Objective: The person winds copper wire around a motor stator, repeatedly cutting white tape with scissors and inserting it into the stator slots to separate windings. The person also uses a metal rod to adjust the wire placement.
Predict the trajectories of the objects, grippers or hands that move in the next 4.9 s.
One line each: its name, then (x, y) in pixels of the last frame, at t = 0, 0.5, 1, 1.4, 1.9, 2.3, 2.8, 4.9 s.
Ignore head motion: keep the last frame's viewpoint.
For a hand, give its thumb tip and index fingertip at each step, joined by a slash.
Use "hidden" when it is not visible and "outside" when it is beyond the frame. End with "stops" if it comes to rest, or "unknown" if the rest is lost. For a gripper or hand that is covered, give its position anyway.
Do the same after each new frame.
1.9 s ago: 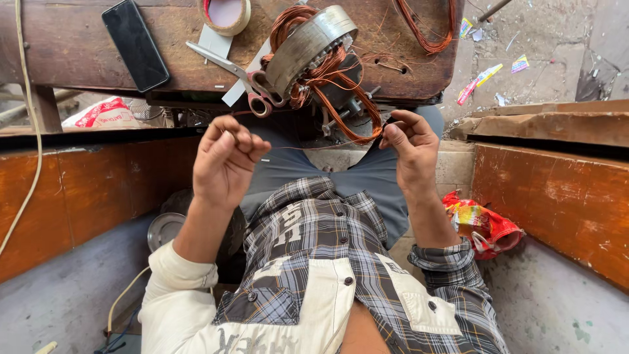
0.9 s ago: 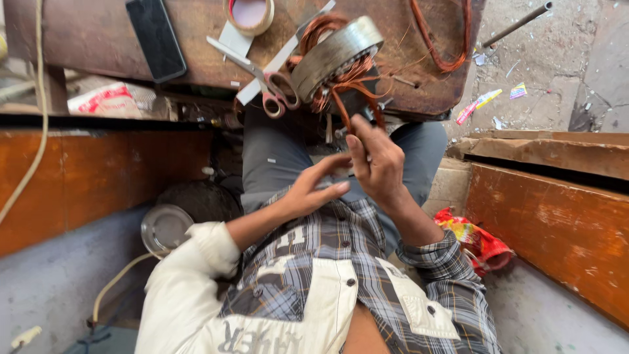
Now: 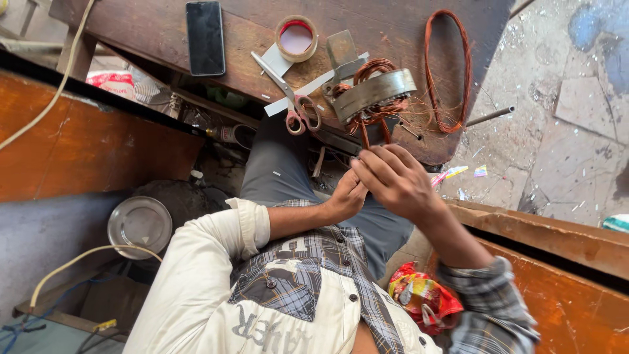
motor stator with copper windings: (374, 94) (372, 96) (378, 96) (376, 96) (380, 92) (388, 97) (391, 101) (380, 108)
left hand: (371, 176)/(377, 172) (372, 177)/(374, 172) (365, 178)/(367, 164) (366, 146)/(382, 123) (365, 159)/(374, 128) (344, 155)/(354, 140) (380, 88)/(382, 89) unknown
right hand: (362, 174)/(355, 158) (367, 168)/(351, 148) (367, 143)/(368, 133) (359, 152)/(394, 149) (363, 148)/(389, 145) (379, 143)/(409, 136) (376, 134)/(406, 120) (395, 123)/(403, 117)

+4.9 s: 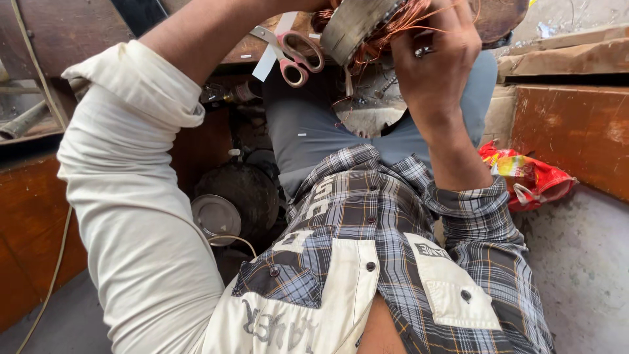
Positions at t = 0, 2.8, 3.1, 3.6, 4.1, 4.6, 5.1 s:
pink-handled scissors: (278, 44) (278, 44) (285, 40) (308, 88) (295, 97) (289, 96) (301, 99)
long white insulation strip: (274, 46) (274, 46) (282, 34) (265, 44) (249, 46) (247, 48) (242, 41)
right hand: (401, 25)/(409, 12) (406, 69)/(414, 59) (293, 93)/(286, 66) (302, 144)/(297, 97) (290, 139)/(283, 100) (288, 135)/(282, 94) (302, 146)/(297, 94)

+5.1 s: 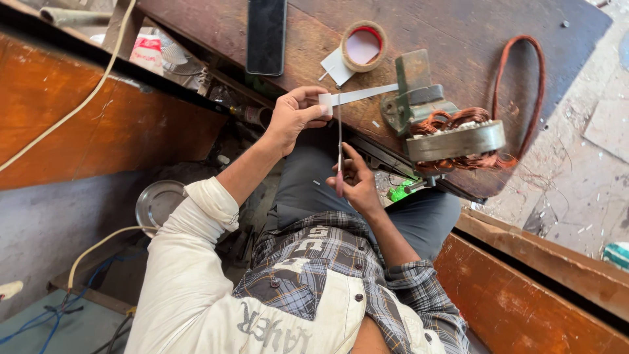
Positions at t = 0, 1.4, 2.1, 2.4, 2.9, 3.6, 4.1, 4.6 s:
motor stator with copper windings: (456, 141) (456, 141) (456, 141) (441, 123) (416, 121) (423, 122) (428, 118) (421, 122)
pink-handled scissors: (340, 148) (358, 114) stops
long white insulation strip: (364, 93) (377, 106) stops
small white insulation piece: (325, 103) (340, 137) (464, 162) hidden hidden hidden hidden hidden
left hand: (324, 107)/(327, 94) (327, 143)/(332, 131) (416, 75)/(419, 65) (450, 118)/(469, 104) (399, 97)/(402, 98) (389, 113)/(400, 106) (398, 114)/(439, 99) (391, 127)/(434, 105)
right hand: (327, 181)/(343, 143) (342, 154)/(351, 139) (461, 169)/(471, 167) (445, 151)/(453, 151) (444, 139)/(445, 141) (415, 149)/(416, 147) (407, 154)/(413, 146) (412, 146)/(408, 144)

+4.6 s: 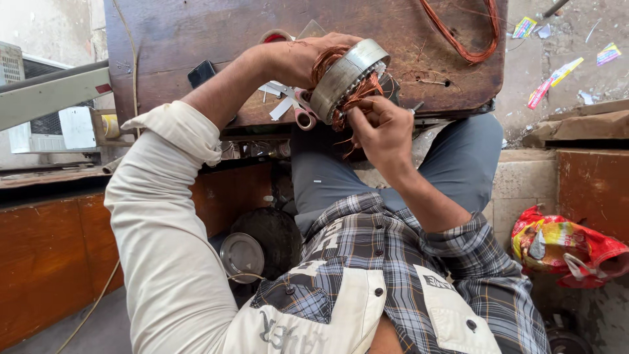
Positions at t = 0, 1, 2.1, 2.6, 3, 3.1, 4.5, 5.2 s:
left hand: (335, 100)/(366, 50) (326, 81)/(355, 67) (331, 87)/(358, 64) (332, 98)/(357, 69) (332, 90)/(356, 70) (329, 87)/(354, 67) (341, 95)/(362, 67) (331, 97)/(355, 69)
right hand: (354, 107)/(353, 107) (354, 112)/(355, 105) (355, 115)/(355, 106) (354, 112)/(359, 112) (351, 122)/(355, 105) (351, 122)/(354, 104) (352, 117)/(355, 111) (356, 118)/(359, 113)

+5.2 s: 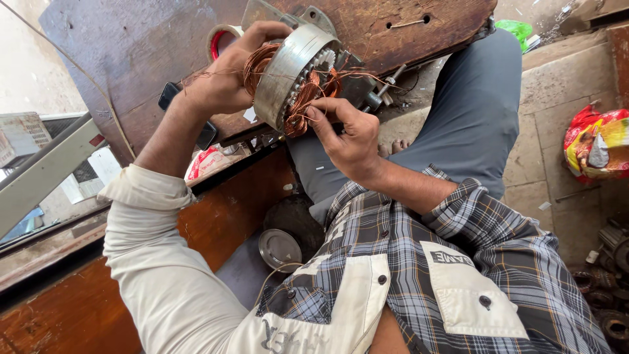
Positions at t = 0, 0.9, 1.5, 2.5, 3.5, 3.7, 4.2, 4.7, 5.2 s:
motor stator with copper windings: (295, 77) (278, 98) stops
pink-handled scissors: hidden (259, 90) (250, 125) (320, 170) (282, 163) (281, 159) (283, 160) (277, 160) (259, 118)
long white insulation strip: (251, 115) (279, 77) (261, 70) (247, 118) (252, 125) (252, 125) (251, 138) stops
left hand: (283, 93)/(295, 58) (247, 105)/(248, 112) (253, 95)/(241, 98) (248, 130)/(240, 122) (253, 139)/(252, 130) (253, 138)/(253, 129) (246, 147)/(240, 133) stops
right hand: (312, 111)/(315, 104) (285, 118)/(280, 109) (275, 143)/(267, 115) (335, 192)/(322, 154) (298, 185)/(289, 153) (296, 181)/(288, 148) (303, 185)/(289, 149) (301, 195)/(281, 146) (288, 142)/(266, 112)

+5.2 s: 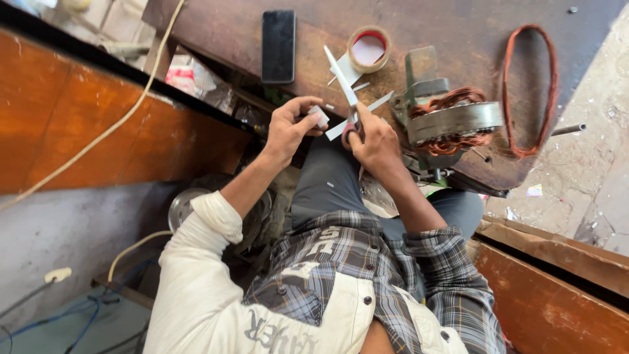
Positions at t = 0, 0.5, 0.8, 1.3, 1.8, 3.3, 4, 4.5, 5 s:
motor stator with copper windings: (455, 121) (455, 121) (455, 121) (455, 121) (455, 121) (439, 108) (427, 112) (425, 114) (421, 111)
pink-handled scissors: (353, 103) (338, 149) (344, 120) (367, 92) stops
small white insulation piece: (317, 116) (329, 125) (324, 123) (356, 154) (429, 158) hidden hidden hidden hidden
left hand: (318, 114)/(321, 101) (325, 121)/(324, 110) (323, 121)/(322, 107) (348, 153)/(353, 143) (377, 123)/(379, 101) (414, 82)/(422, 67) (395, 100)/(399, 96) (410, 105)/(413, 103) (400, 93)/(390, 91)
right hand: (347, 137)/(358, 104) (325, 183)/(337, 132) (338, 153)/(347, 114) (355, 162)/(363, 147) (423, 167)/(432, 163) (399, 148)/(423, 132) (404, 149)/(421, 139) (416, 144)/(448, 124) (417, 141)/(443, 129)

